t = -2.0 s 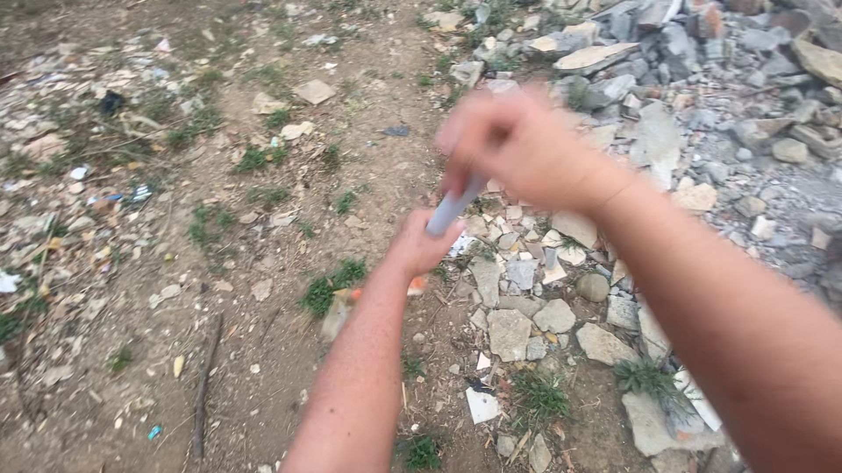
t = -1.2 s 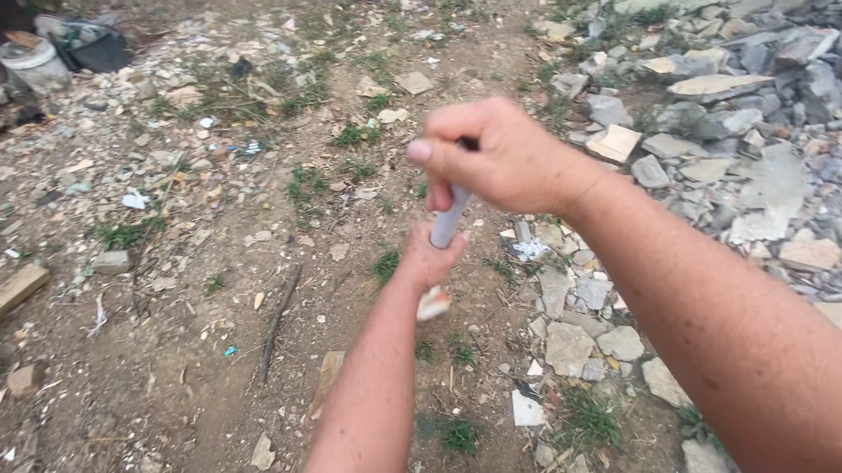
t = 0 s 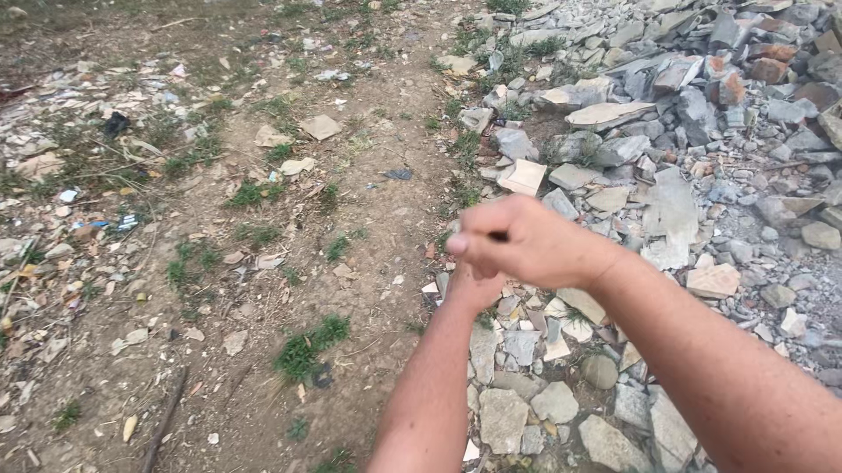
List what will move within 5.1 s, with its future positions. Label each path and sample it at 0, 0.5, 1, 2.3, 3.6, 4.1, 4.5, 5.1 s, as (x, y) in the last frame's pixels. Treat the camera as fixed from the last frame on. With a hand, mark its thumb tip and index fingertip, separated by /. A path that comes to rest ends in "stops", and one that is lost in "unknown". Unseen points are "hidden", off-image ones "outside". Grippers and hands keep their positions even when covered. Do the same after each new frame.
broom with pale blue handle and orange head: (474, 269) (495, 196) (458, 258) (146, 386) (240, 83) (222, 113) (171, 105) (118, 151)
left hand: (520, 246)/(514, 248) (535, 212)/(516, 216) (489, 271)/(479, 275) (235, 362)/(232, 362) (285, 110)/(281, 121) (259, 133)/(260, 137) (213, 127)/(213, 135) (171, 172)/(172, 183)
right hand: (447, 235)/(484, 257) outside/(645, 41) (499, 68)/(509, 123) outside/(12, 296) outside (174, 33)/(194, 50) outside (15, 40)/(51, 60)

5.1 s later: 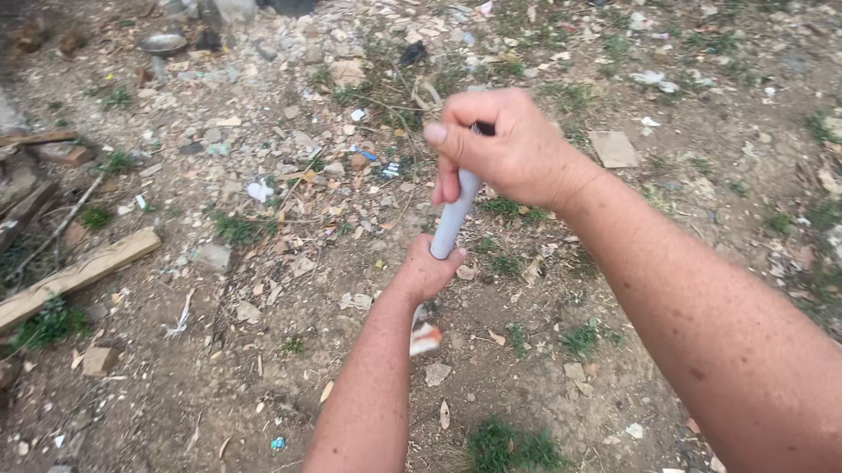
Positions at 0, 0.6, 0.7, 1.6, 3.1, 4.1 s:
broom with pale blue handle and orange head: (438, 255) (460, 273) (482, 235) (652, 112) (740, 46) (717, 31)
left hand: (461, 255)/(452, 260) (478, 287)/(464, 282) (499, 249)/(485, 245) (648, 139)/(633, 140) (743, 66)/(720, 87) (714, 57)/(695, 71)
right hand: (434, 135)/(457, 167) (540, 78)/(547, 120) (607, 6)/(608, 62) outside outside outside

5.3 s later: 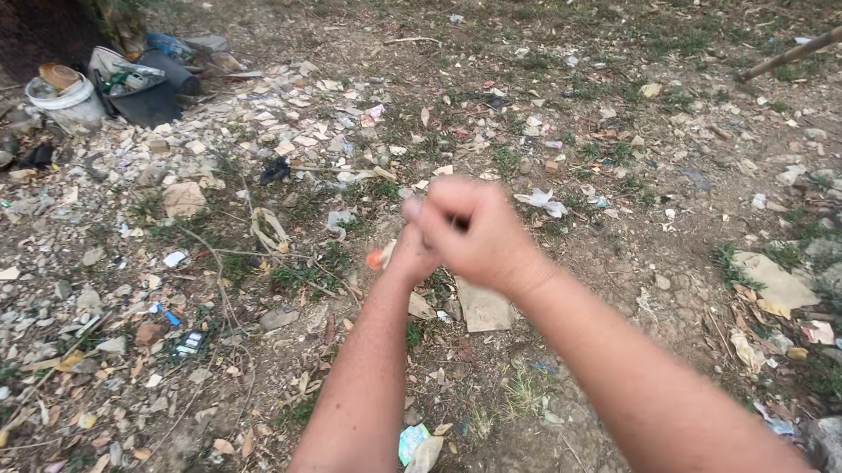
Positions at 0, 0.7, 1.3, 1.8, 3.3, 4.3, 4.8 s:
broom with pale blue handle and orange head: (410, 242) (503, 187) (470, 255) (470, 214) (536, 329) (468, 351) (475, 279)
left hand: (460, 234)/(457, 232) (521, 187)/(508, 203) (499, 235)/(492, 252) (499, 204)/(492, 214) (558, 310)/(539, 314) (498, 340)/(491, 339) (498, 297)/(484, 295)
right hand: (414, 207)/(449, 233) outside/(623, 32) (383, 164)/(443, 184) (452, 92)/(486, 145) (618, 127)/(645, 193) (496, 172)/(530, 221) unknown

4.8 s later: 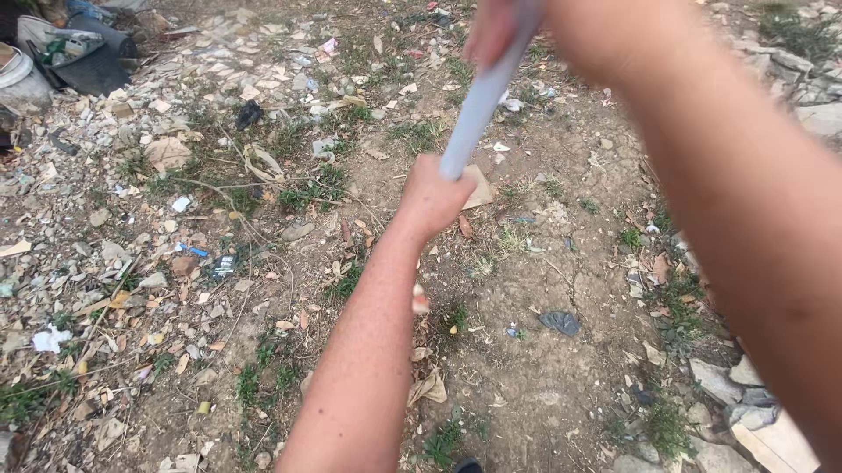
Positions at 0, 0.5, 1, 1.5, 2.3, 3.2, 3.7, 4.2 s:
broom with pale blue handle and orange head: (449, 175) (422, 268) (501, 247) (431, 341) (419, 317) (416, 307) (387, 299) (340, 345)
dried beige corn husk: (428, 388) (428, 388) (368, 427) (300, 472) outside stops
left hand: (470, 185)/(458, 189) (445, 270)/(428, 266) (537, 246)/(511, 241) (461, 311)/(451, 311) (449, 306)/(439, 301) (450, 289)/(440, 285) (433, 272)/(426, 271) (386, 324)/(373, 312)

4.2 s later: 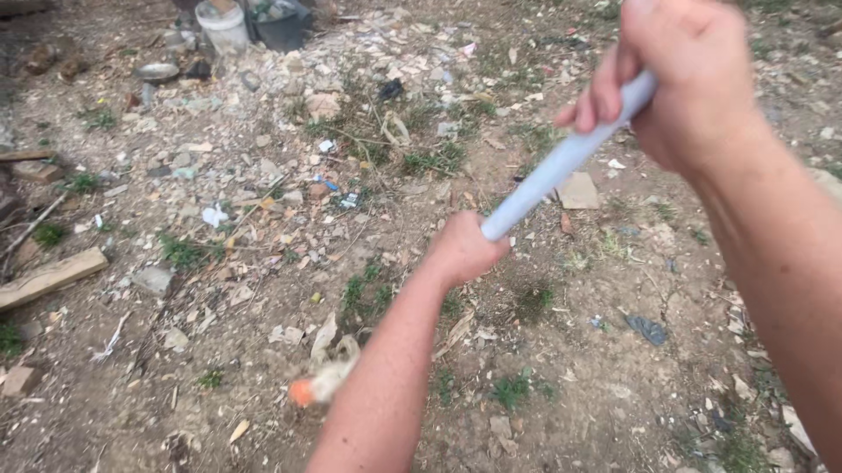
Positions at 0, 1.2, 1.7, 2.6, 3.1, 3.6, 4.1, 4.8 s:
broom with pale blue handle and orange head: (488, 233) (439, 284) (489, 324) (303, 430) (98, 426) (19, 468) (156, 353) (98, 181)
left hand: (505, 246)/(490, 238) (474, 279)/(466, 272) (506, 330)/(504, 317) (387, 418)/(381, 407) (238, 386)/(236, 378) (171, 424)/(177, 411) (261, 335)/(266, 326) (193, 193)/(196, 195)
right hand: (614, 15)/(614, 83) (447, 256)/(465, 275) (729, 175)/(706, 250) (207, 282)/(248, 345) outside outside outside/(18, 337) outside

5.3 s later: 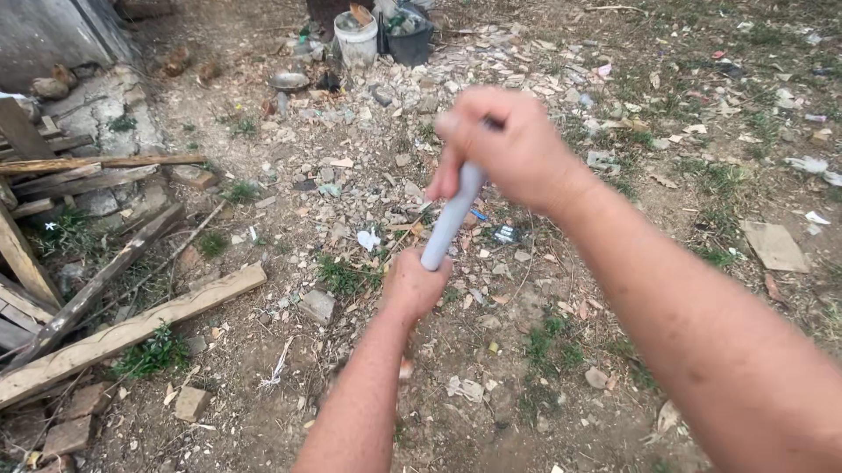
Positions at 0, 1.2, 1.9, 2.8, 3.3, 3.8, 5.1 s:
broom with pale blue handle and orange head: (429, 264) (459, 177) (585, 93) (632, 70) (575, 130) (599, 122) (579, 204)
left hand: (451, 265)/(438, 262) (480, 191)/(473, 180) (593, 115)/(582, 124) (647, 87)/(635, 93) (580, 157)/(569, 168) (592, 145)/(578, 151) (579, 217)/(562, 222)
right hand: (446, 126)/(460, 157) (473, 99)/(486, 124) outside outside outside/(619, 22) outside outside/(670, 41)

